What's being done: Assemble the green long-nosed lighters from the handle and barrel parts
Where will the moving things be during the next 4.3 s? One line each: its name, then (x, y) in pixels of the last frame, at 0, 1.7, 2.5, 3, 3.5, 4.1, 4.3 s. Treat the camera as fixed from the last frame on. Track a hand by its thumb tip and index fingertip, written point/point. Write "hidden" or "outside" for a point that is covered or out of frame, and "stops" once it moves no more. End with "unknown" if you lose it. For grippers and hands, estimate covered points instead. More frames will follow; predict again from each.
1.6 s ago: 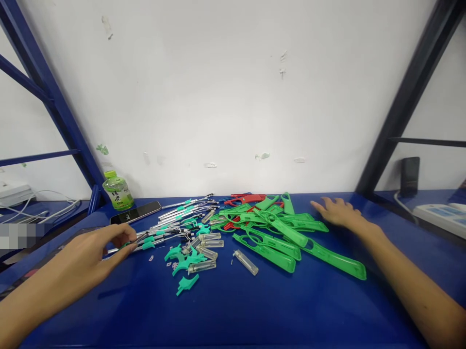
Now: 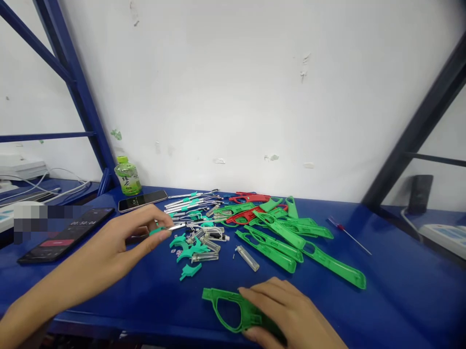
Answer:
green lighter handle shell: (244, 312) (252, 308) stops
metal barrel with teal collar and wires: (159, 231) hidden (194, 291) stops
right hand: (248, 336)/(233, 294) (262, 320)/(244, 270) (259, 316)/(245, 281) (250, 328)/(261, 332) (258, 301)/(260, 308) (259, 303)/(260, 314) (258, 305)/(261, 316)

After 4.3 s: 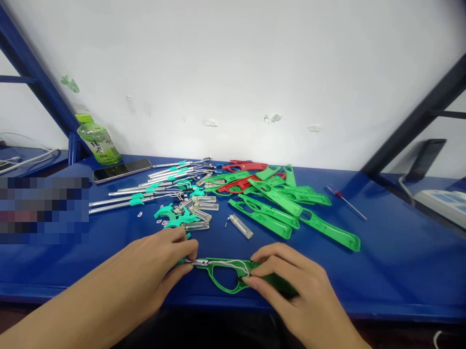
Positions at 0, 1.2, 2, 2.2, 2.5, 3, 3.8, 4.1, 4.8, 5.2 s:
small metal clip: (165, 223) hidden (164, 223) (164, 222) (163, 220) hidden hidden (203, 235) stops
left hand: (192, 260)/(197, 267) (174, 218)/(175, 223) (155, 216)/(161, 224) (156, 216)/(156, 228) (163, 215)/(161, 224) (193, 228)/(197, 233) (191, 236)/(203, 243) (187, 225)/(200, 231) (155, 200)/(163, 192) (169, 214)/(171, 213)

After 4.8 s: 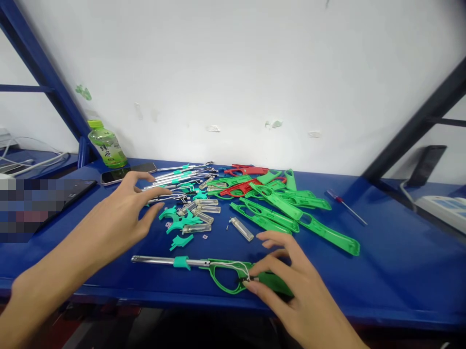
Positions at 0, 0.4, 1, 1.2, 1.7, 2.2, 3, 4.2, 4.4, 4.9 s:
metal barrel with teal collar and wires: (181, 262) (181, 262) (181, 262) (181, 262) (181, 262) (196, 264) (182, 267) (184, 263) stops
teal plastic trigger: (170, 213) (168, 214) (172, 213) (171, 212) (170, 210) (225, 278) (232, 276) (234, 273) (235, 273) (237, 275)
left hand: (161, 202)/(168, 195) (173, 216)/(175, 215) (169, 214)/(168, 217) (170, 213)/(168, 214) (163, 209)/(160, 216) (210, 264)/(211, 272) (219, 267)/(215, 280) (220, 264)/(212, 277) (222, 265)/(216, 277) (224, 268)/(214, 280)

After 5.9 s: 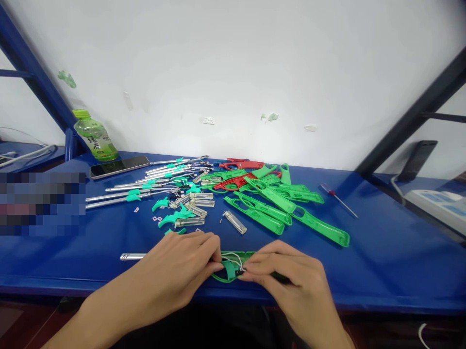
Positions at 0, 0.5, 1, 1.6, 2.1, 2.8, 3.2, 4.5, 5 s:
teal plastic trigger: (230, 269) (230, 265) (230, 260) (230, 259) (230, 259) (231, 260) (232, 261) stops
left hand: (216, 263)/(209, 274) (216, 255)/(217, 266) (221, 250)/(217, 259) (221, 249)/(216, 258) (221, 250)/(215, 259) (218, 249)/(218, 260) (203, 253)/(215, 265) (194, 259)/(218, 267) (215, 265)/(217, 276)
right hand: (243, 264)/(240, 279) (240, 264)/(244, 268) (242, 264)/(244, 268) (241, 267)/(244, 271) (250, 253)/(241, 258) (250, 246)/(245, 253) (254, 249)/(253, 260) (246, 264)/(249, 273) (253, 268)/(247, 274)

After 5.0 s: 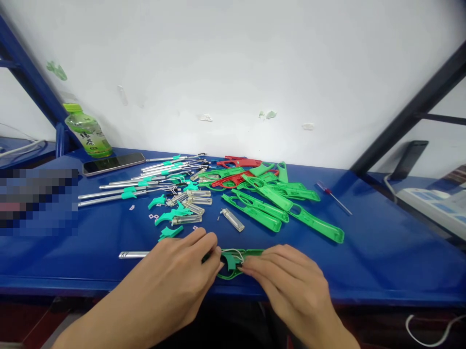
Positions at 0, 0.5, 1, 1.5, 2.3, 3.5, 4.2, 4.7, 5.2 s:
left hand: (212, 262)/(214, 273) (212, 258)/(214, 268) (219, 261)/(216, 270) (199, 256)/(213, 266) (218, 253)/(229, 264) (216, 255)/(229, 262) (191, 239)/(224, 243) (199, 252)/(231, 257) (201, 256)/(229, 260)
right hand: (250, 265)/(243, 271) (244, 273)/(240, 266) (256, 274)/(245, 269) (251, 267)/(246, 260) (247, 259)/(244, 267) (247, 263)/(241, 267) (251, 267)/(242, 265) (249, 268)/(243, 264) (248, 267)/(242, 260)

